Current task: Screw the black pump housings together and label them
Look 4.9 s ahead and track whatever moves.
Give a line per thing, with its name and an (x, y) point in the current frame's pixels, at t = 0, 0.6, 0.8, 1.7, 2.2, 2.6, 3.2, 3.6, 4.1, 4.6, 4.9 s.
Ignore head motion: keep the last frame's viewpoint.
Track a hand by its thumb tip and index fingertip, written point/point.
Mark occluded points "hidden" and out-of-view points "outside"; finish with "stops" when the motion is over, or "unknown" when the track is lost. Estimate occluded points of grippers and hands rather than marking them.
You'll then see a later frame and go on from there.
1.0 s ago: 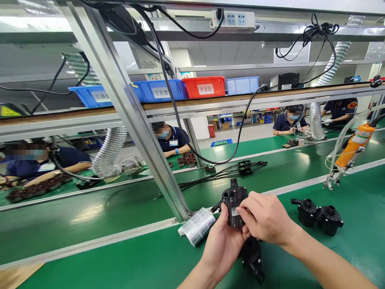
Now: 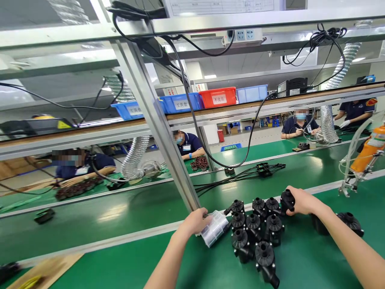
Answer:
black pump housing: (320, 224) (320, 224) (320, 224) (320, 224) (320, 224) (320, 224) (320, 224) (310, 211) (287, 209) (291, 214) (291, 212)
sheet of silver labels: (215, 228) (216, 230) (216, 229) (215, 224) (216, 228) (216, 224) (219, 221) stops
small silver label: hidden hidden hidden hidden hidden hidden hidden (326, 171) (306, 211) (297, 223) (295, 224)
small silver label: hidden hidden hidden hidden hidden hidden (314, 177) (317, 173) (313, 184) (301, 188) (300, 188)
left hand: (211, 218)/(208, 215) (212, 213)/(211, 215) (219, 210)/(212, 217) (220, 201)/(220, 207) (224, 202)/(223, 209) (210, 201)/(214, 199) (256, 200)/(253, 192) (306, 232)/(290, 197) (301, 230)/(279, 191) (304, 240)/(287, 195) (305, 240)/(288, 196)
right hand: (292, 214)/(288, 199) (273, 197)/(267, 191) (242, 211)/(238, 202) (229, 201)/(229, 203) (226, 202)/(222, 187) (229, 209)/(218, 201) (316, 202)/(316, 180) (318, 197)/(327, 176) (315, 204)/(315, 187) (298, 215)/(302, 192) (297, 218)/(301, 193)

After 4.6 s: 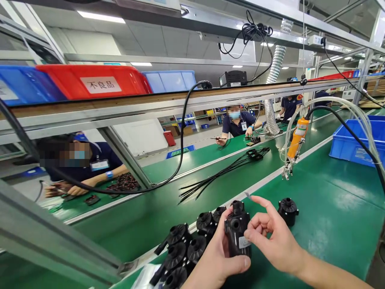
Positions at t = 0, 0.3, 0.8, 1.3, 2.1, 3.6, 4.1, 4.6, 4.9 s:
black pump housing: (238, 231) (238, 230) (237, 231) (259, 221) (244, 232) stops
black pump housing: (288, 212) (288, 212) (288, 212) (288, 212) (283, 207) (247, 235) (246, 237) (261, 206) (250, 202)
small silver label: (248, 195) (247, 195) (250, 208) (253, 192) (284, 175) (252, 240) (250, 245) hidden hidden
left hand: (251, 264)/(236, 206) (251, 265)/(237, 207) (246, 269)/(235, 207) (237, 248)/(233, 209) (240, 234)/(239, 217) (244, 236)/(243, 208) (239, 241)/(242, 208) (213, 227)/(217, 205) (188, 222)/(192, 217)
right hand: (244, 232)/(250, 199) (244, 236)/(248, 200) (247, 238)/(255, 211) (256, 235)/(254, 197) (284, 199)/(282, 180) (252, 231)/(259, 243) (253, 236)/(254, 212) (255, 214)/(258, 200) (262, 208)/(254, 192)

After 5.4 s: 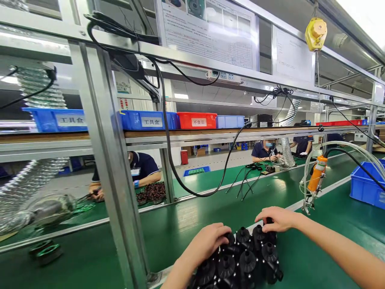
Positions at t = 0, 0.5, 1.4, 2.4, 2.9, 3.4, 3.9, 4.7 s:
black pump housing: (259, 236) (260, 238) (230, 216) stops
black pump housing: (270, 259) (270, 259) (270, 259) (270, 259) (270, 259) (270, 259) (271, 263) (264, 240)
black pump housing: (270, 230) (268, 238) (232, 214) (260, 190) stops
black pump housing: (205, 244) (195, 248) (190, 235) (238, 196) stops
black pump housing: (227, 242) (208, 229) (203, 221) (246, 194) stops
black pump housing: (243, 238) (243, 238) (243, 238) (242, 240) (250, 226) (262, 196) (268, 190) (268, 190)
black pump housing: (206, 273) (206, 273) (206, 273) (206, 273) (207, 244) (212, 214) (229, 204) (229, 204)
left hand: (227, 241)/(233, 239) (206, 221)/(210, 220) (201, 224)/(204, 215) (202, 275)/(210, 254) (196, 239)/(201, 236) (208, 214)/(207, 206) (223, 249)/(227, 239) (233, 259)/(235, 259)
right hand: (264, 231)/(256, 224) (260, 234)/(255, 232) (227, 211)/(226, 203) (244, 240)/(243, 232) (252, 224)/(248, 219) (260, 195)/(262, 193) (269, 263)/(268, 247) (267, 230)/(259, 225)

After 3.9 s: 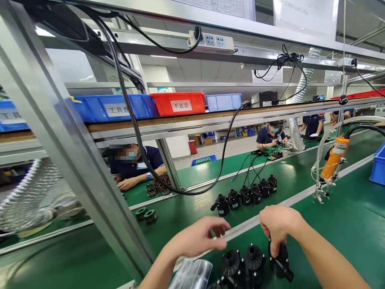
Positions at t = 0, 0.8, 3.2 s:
black pump housing: (279, 258) (271, 234) (298, 170)
black pump housing: (232, 267) (236, 263) (237, 197)
left hand: (225, 245)/(230, 233) (237, 254)/(240, 254) (209, 268)/(215, 267)
right hand: (277, 260)/(275, 243) (274, 224)/(265, 218) (256, 266)/(248, 250)

